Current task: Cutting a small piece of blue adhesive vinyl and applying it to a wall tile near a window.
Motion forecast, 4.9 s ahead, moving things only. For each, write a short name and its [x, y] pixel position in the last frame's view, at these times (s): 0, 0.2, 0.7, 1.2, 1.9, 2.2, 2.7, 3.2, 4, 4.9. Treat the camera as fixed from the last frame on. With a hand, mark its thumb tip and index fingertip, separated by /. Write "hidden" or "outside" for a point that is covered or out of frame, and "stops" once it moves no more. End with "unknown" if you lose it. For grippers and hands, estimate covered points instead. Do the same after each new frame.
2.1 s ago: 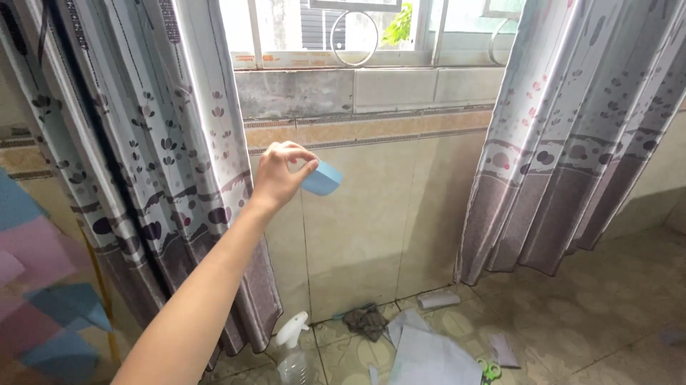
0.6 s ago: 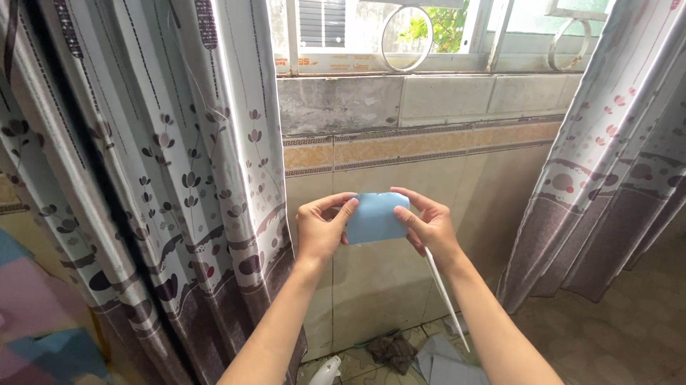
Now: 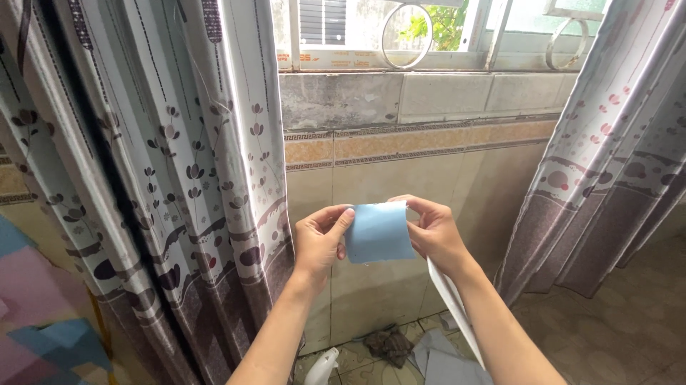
small blue vinyl piece: [379, 232] [381, 235] [379, 235] [383, 241] [383, 238] [381, 235] [382, 239] [370, 203] [357, 188] [360, 185]
white plastic squeegee: [453, 305] [449, 313] [455, 321] [463, 320] [457, 322] [458, 325] [453, 298] [427, 257] [404, 244] [405, 237]
left hand: [352, 213]/[350, 209] [354, 215]/[354, 211] [348, 213]/[349, 210] [356, 219]/[355, 217] [351, 218]/[352, 215] [349, 216]/[350, 214] [356, 222]/[354, 218] [350, 194]/[345, 190] [340, 181]/[333, 179] [338, 176]/[335, 175]
right hand: [397, 218]/[391, 207] [400, 215]/[395, 211] [403, 229]/[393, 224] [417, 230]/[398, 214] [409, 221]/[400, 216] [407, 228]/[397, 225] [422, 201]/[403, 207] [379, 188]/[381, 184] [367, 172]/[372, 174] [370, 168]/[372, 167]

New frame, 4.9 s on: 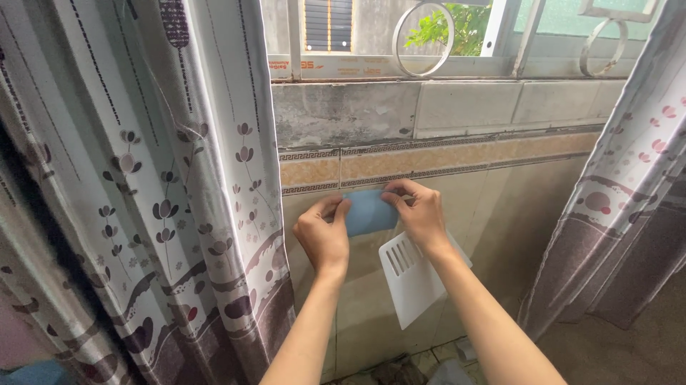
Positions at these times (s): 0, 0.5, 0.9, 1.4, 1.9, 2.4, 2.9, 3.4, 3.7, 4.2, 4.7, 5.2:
white plastic squeegee: [420, 273] [417, 273] [417, 273] [417, 273] [424, 274] [425, 272] [427, 269] [426, 267] [425, 269] [428, 272] [431, 275] [435, 278]

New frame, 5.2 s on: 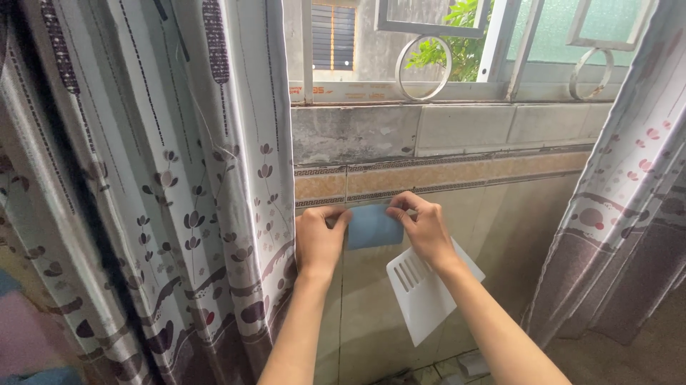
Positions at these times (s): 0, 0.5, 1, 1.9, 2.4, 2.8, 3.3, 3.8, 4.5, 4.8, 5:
white plastic squeegee: [430, 287] [434, 289] [431, 289] [426, 285] [422, 286] [420, 286] [417, 287] [414, 285] [411, 282] [419, 279] [416, 280]
left hand: [347, 215]/[347, 214] [349, 219]/[343, 215] [346, 225]/[344, 220] [347, 209]/[342, 212] [346, 208]/[343, 209] [344, 205]/[342, 209] [342, 205]/[339, 206] stops

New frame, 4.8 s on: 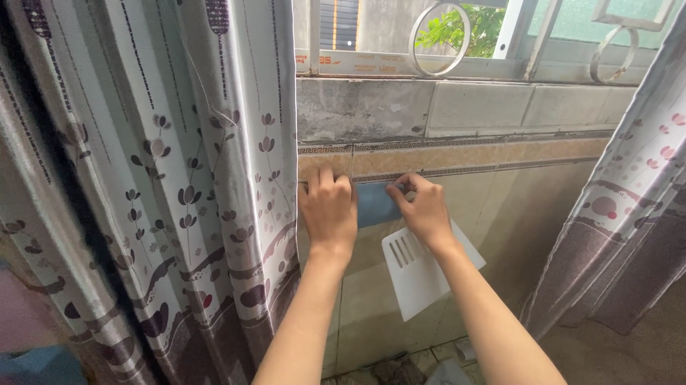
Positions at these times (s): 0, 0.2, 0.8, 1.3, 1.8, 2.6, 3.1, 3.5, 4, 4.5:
left hand: [347, 188]/[344, 190] [347, 188]/[344, 190] [343, 191]/[342, 190] [341, 192]/[339, 189] [339, 195]/[340, 190] [337, 196]/[341, 189] [338, 193]/[342, 192] [343, 176]/[351, 170] [319, 184]/[351, 128] [320, 185]/[350, 125]
right hand: [388, 186]/[395, 189] [387, 187]/[395, 189] [389, 189]/[398, 191] [390, 190]/[399, 192] [391, 188]/[399, 189] [389, 188]/[397, 189] [387, 189]/[398, 189] [390, 187]/[399, 188] [392, 189]/[403, 188] [392, 190]/[418, 197]

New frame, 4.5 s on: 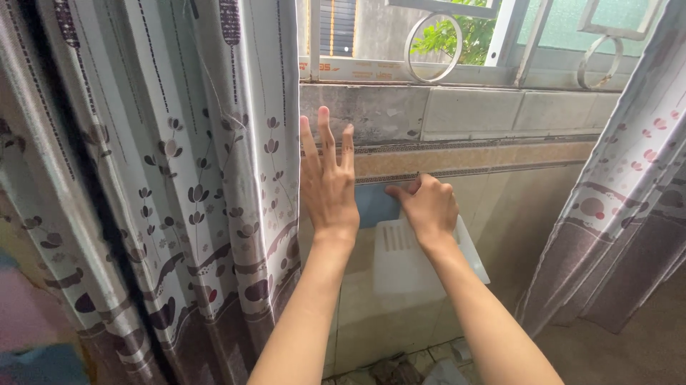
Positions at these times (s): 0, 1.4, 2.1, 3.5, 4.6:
white plastic squeegee: [424, 257] [436, 253] stops
left hand: [319, 188]/[348, 130] [369, 194]/[408, 166] [337, 214]/[367, 198] stops

